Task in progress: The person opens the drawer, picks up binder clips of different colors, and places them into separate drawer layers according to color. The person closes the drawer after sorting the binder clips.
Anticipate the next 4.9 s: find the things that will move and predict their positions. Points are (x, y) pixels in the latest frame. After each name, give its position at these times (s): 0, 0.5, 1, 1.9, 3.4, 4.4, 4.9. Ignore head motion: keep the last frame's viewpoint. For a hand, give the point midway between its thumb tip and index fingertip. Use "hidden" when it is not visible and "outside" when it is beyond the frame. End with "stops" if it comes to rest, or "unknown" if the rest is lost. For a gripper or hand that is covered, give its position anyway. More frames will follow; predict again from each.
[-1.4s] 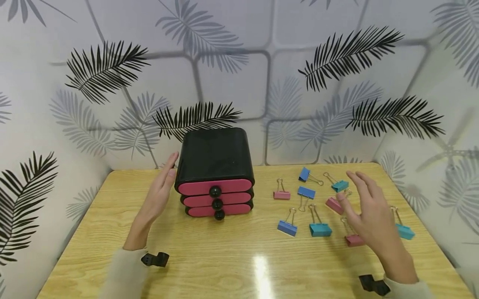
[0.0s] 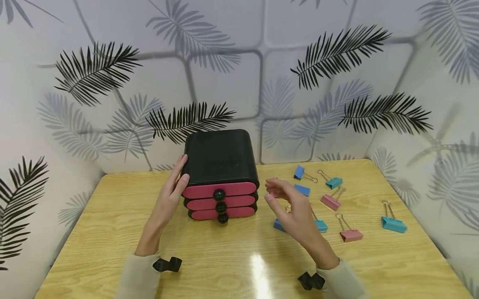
pink drawer with black knob: (219, 189) (222, 191) (222, 190) (223, 189) (223, 193) (222, 203) (223, 204)
right hand: (266, 186) (262, 190) (247, 194) (232, 192) (228, 205) (228, 222) (230, 228)

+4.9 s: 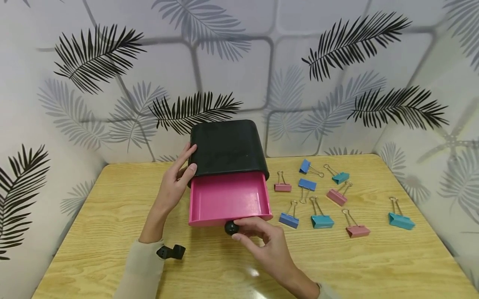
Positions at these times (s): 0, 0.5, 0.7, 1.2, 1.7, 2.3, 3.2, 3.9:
right hand: (236, 223) (236, 225) (236, 225) (237, 226) (238, 226) (237, 228) (239, 232) (247, 236)

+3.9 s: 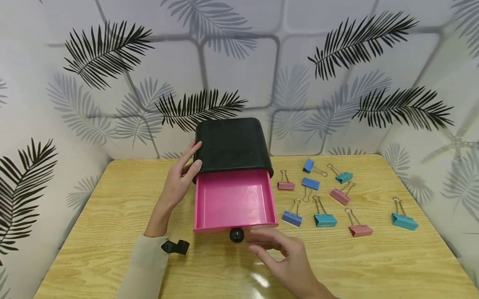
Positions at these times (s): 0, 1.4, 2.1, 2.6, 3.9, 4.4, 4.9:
right hand: (251, 233) (309, 173) (301, 164) (297, 163) (286, 178) (284, 181) (283, 182)

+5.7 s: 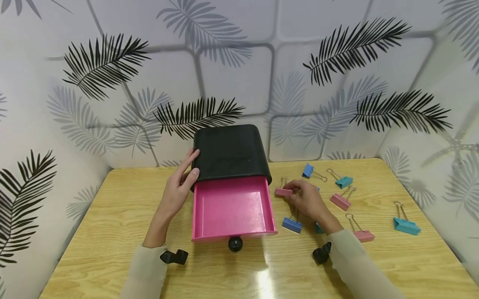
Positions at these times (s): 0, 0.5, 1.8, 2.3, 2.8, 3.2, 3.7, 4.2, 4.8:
pink binder clip: (284, 192) (285, 192) (295, 189) (296, 188) (297, 185) (297, 184) (294, 185) (287, 188) (274, 197)
right hand: (283, 188) (286, 188) (294, 186) (296, 185) (298, 184) (298, 184) (295, 185) (290, 189) (279, 197)

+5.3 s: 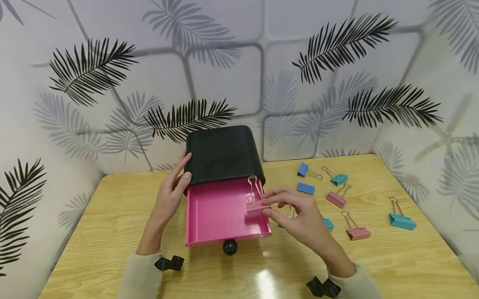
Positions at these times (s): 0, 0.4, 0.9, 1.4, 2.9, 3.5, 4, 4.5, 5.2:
pink binder clip: (257, 205) (248, 210) (233, 215) (221, 219) (205, 230) (203, 230) (206, 233) stops
right hand: (262, 204) (254, 208) (238, 211) (226, 215) (214, 221) (214, 224) (215, 224) (222, 212) (243, 201)

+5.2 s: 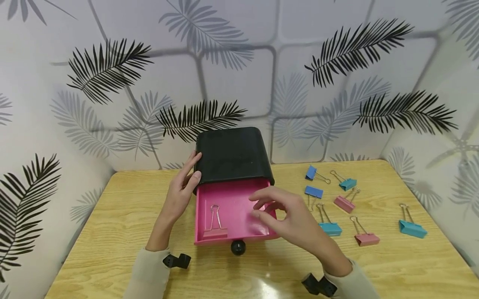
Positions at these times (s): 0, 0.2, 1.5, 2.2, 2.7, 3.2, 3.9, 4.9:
right hand: (252, 203) (257, 203) (295, 189) (307, 185) (316, 182) (329, 182) (340, 188) (338, 200)

